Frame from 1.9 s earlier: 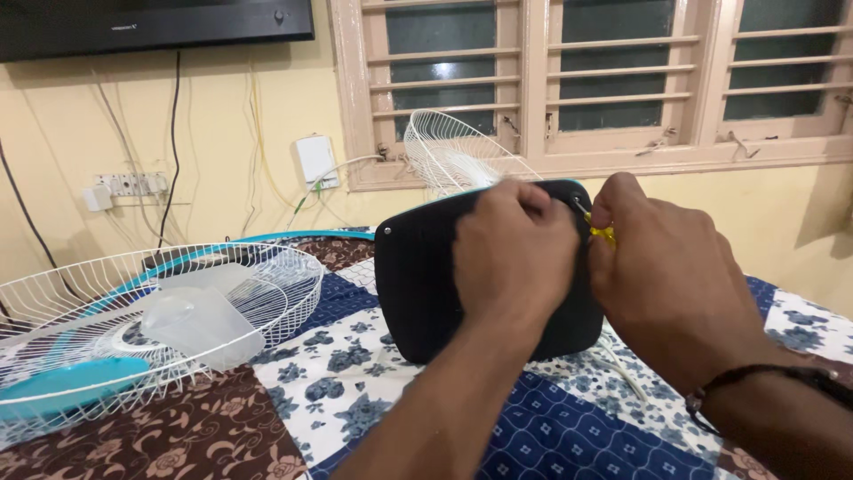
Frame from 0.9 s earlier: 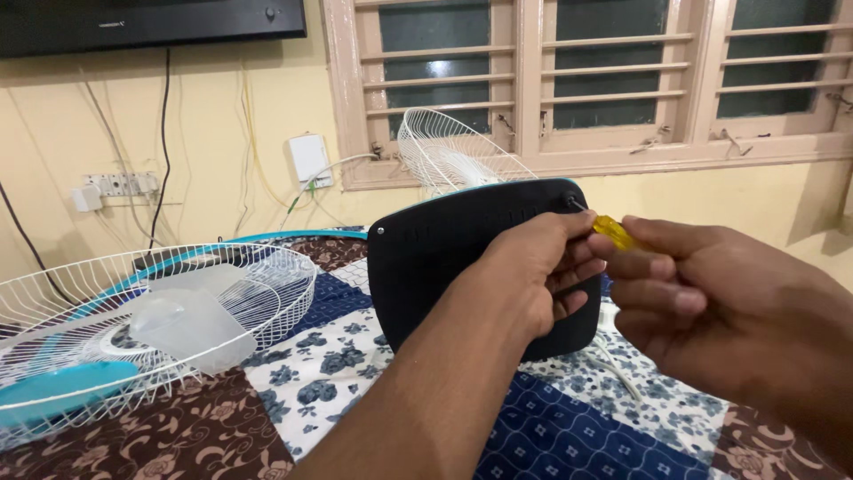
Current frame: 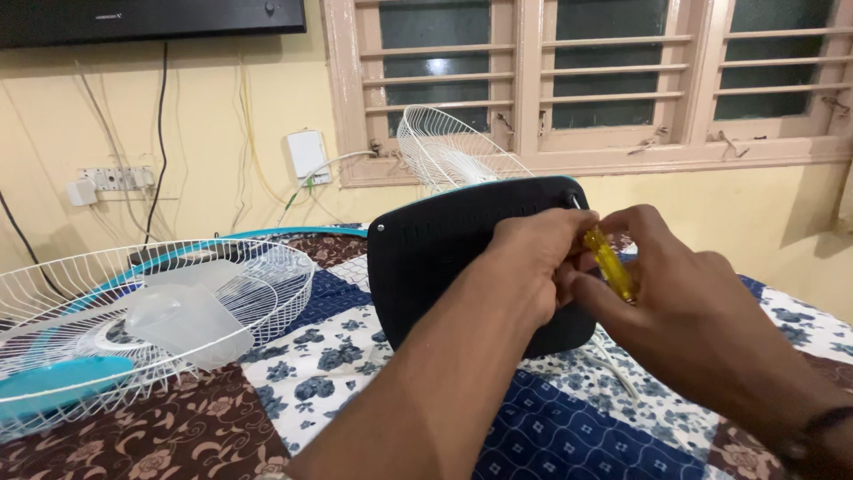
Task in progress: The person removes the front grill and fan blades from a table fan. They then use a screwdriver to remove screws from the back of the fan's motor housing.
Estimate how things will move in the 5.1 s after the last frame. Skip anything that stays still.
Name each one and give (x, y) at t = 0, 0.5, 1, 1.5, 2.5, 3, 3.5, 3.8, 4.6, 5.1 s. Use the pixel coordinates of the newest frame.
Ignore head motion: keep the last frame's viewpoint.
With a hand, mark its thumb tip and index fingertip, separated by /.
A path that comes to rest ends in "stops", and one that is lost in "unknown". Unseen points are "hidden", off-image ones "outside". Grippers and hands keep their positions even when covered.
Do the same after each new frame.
yellow screwdriver: (600, 249) (618, 252) (651, 243) (627, 241) (604, 231) (613, 227) (607, 227) (610, 218) (602, 239) (625, 245)
left hand: (593, 212)/(600, 233) (592, 222)/(601, 235) (576, 214)/(575, 160) (573, 210)/(574, 176) (574, 210)/(564, 192) (587, 208)/(604, 227) (576, 214)/(594, 233) (557, 225)/(573, 231) (582, 209)/(597, 222) (562, 215)/(580, 230)
right hand: (574, 284)/(613, 247) (642, 238)/(596, 257) (681, 250)/(633, 270) (654, 236)/(608, 259) (604, 247)/(630, 263) (655, 204)/(650, 256) (636, 225)/(601, 261) (630, 235)/(635, 271) (665, 227)/(613, 274) (658, 250)/(645, 283)

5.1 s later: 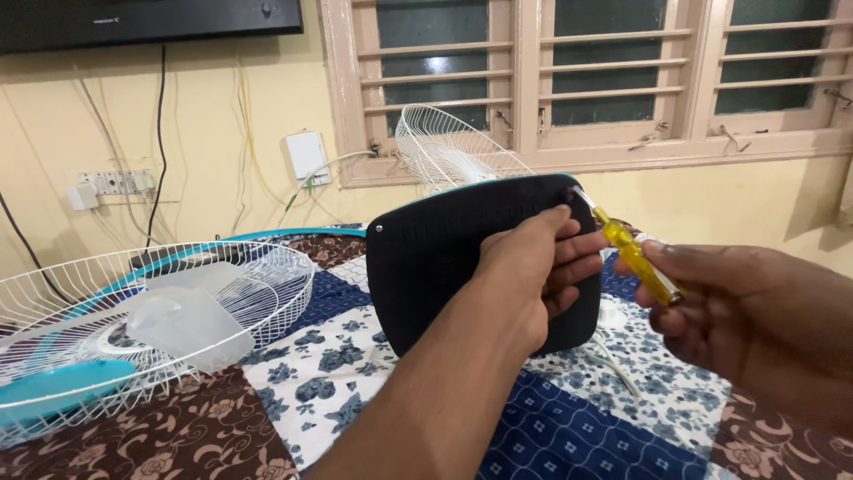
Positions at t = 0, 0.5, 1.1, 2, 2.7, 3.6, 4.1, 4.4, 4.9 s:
yellow screwdriver: (624, 244) (672, 303) (644, 355) (658, 363) stops
small black rubber foot: (570, 193) (570, 193) (570, 193) (568, 192) (573, 194) (575, 197) (572, 219) (619, 196) (583, 188)
left hand: (561, 214)/(579, 230) (545, 226)/(546, 228) (528, 240)/(530, 239) (518, 219)/(512, 204) (546, 205)/(538, 191) (559, 219)/(545, 189) (552, 225)/(537, 193) (566, 221)/(559, 201) (581, 184)/(582, 186)
right hand: (658, 248)/(645, 282) (668, 310)/(688, 339) (656, 381)/(691, 384) (567, 206)/(578, 192) (570, 209)/(581, 192) (579, 204)/(578, 203) (581, 215)/(571, 219) (638, 189)/(619, 197) (589, 199)/(589, 192)

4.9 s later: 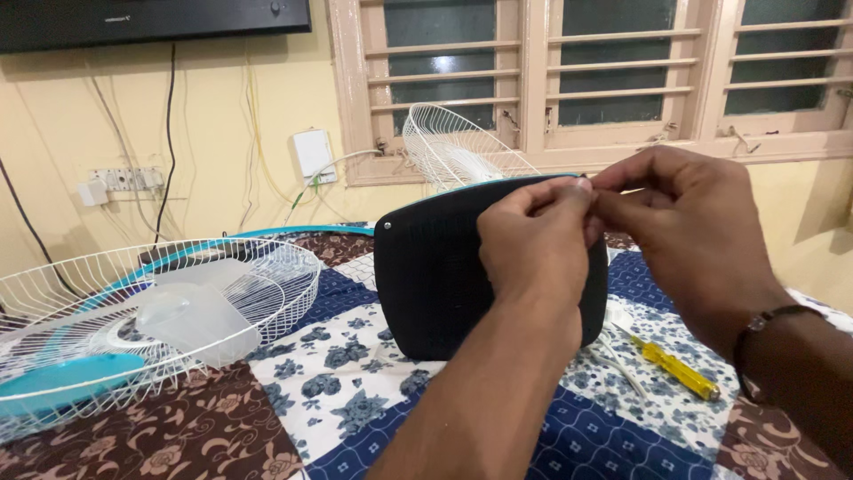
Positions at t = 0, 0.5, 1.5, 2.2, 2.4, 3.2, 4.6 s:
small black rubber foot: (592, 188) (575, 195) (565, 202) (588, 226) (590, 241) hidden (674, 341)
small silver screw: hidden (572, 190) (559, 202) (544, 207) (473, 211) (485, 271) hidden
left hand: (589, 185)/(591, 187) (565, 192)/(566, 192) (563, 203)/(551, 194) (536, 211)/(535, 207) (470, 215)/(475, 213) (487, 270)/(486, 270) (649, 280)/(654, 285)
right hand: (597, 200)/(597, 192) (590, 197)/(582, 192) (592, 197)/(566, 213) (613, 210)/(593, 224) (615, 225)/(587, 237) (600, 296)/(600, 296) (714, 314)/(716, 300)

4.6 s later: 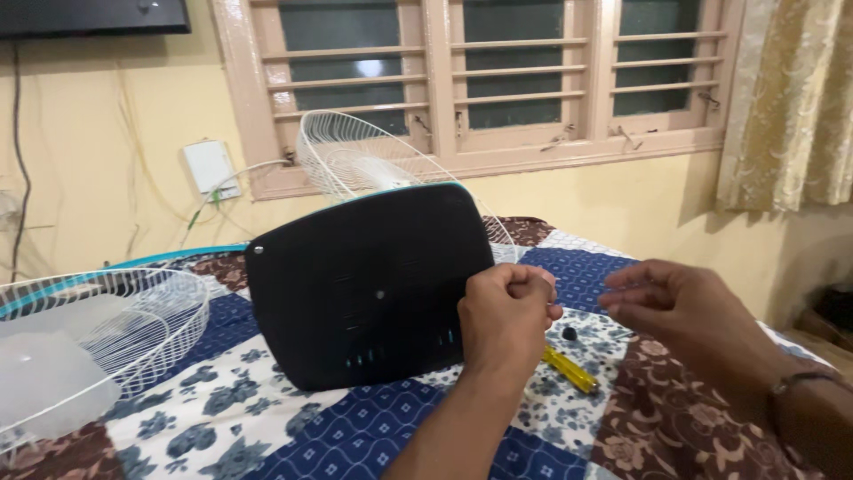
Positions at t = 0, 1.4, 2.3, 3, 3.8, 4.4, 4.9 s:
table fan body with black base: (376, 288) (376, 288) (391, 291) (387, 238) (394, 197) (372, 281) (368, 286)
left hand: (548, 280)/(554, 284) (454, 297)/(466, 291) (244, 361)/(219, 328) (326, 339)/(274, 285) (297, 347)/(283, 323) (293, 360)/(283, 340) (246, 307)/(210, 283)
right hand: (609, 306)/(611, 292) (573, 343)/(574, 344) (468, 310)/(495, 308) (482, 246)/(495, 276) (472, 213)/(483, 245) (448, 306)/(463, 309) (561, 311)/(577, 296)

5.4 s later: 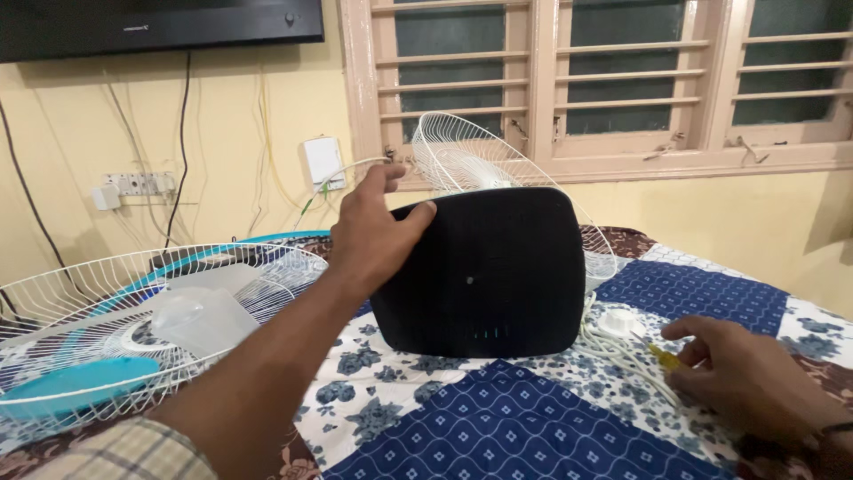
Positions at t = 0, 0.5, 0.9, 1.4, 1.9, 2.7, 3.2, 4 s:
yellow screwdriver: (670, 363) (663, 282) (539, 266) (445, 256) (435, 287) (414, 270) stops
table fan body with black base: (473, 273) (475, 276) (499, 279) (519, 280) (513, 277) stops
left hand: (428, 208)/(396, 172) (430, 238)/(400, 218) (456, 243)/(418, 222) (455, 262)/(418, 192) (443, 267)/(436, 217) stops
right hand: (666, 377)/(676, 347) (663, 281)/(659, 284) (554, 286)/(555, 263) (455, 257)/(447, 278) (447, 275)/(429, 289) (431, 265)/(419, 292) stops

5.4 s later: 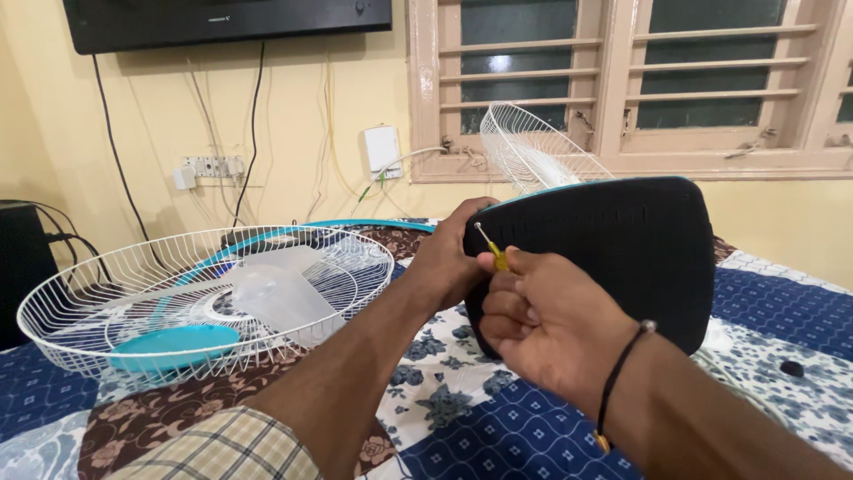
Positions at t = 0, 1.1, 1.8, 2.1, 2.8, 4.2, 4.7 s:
yellow screwdriver: (500, 257) (524, 257) (505, 278) (491, 279) (499, 271) (500, 273) (509, 259)
left hand: (503, 265)/(501, 211) (517, 266)/(494, 203) (433, 166)/(446, 130) (468, 234)/(463, 222) (468, 233)/(473, 214) (486, 202)/(496, 205) (465, 218)/(496, 208)
right hand: (515, 253)/(491, 264) (505, 259)/(520, 261) (522, 272)/(479, 280) (515, 280)/(483, 283) (510, 266)/(481, 266) (509, 254)/(491, 279) (514, 280)/(519, 289)

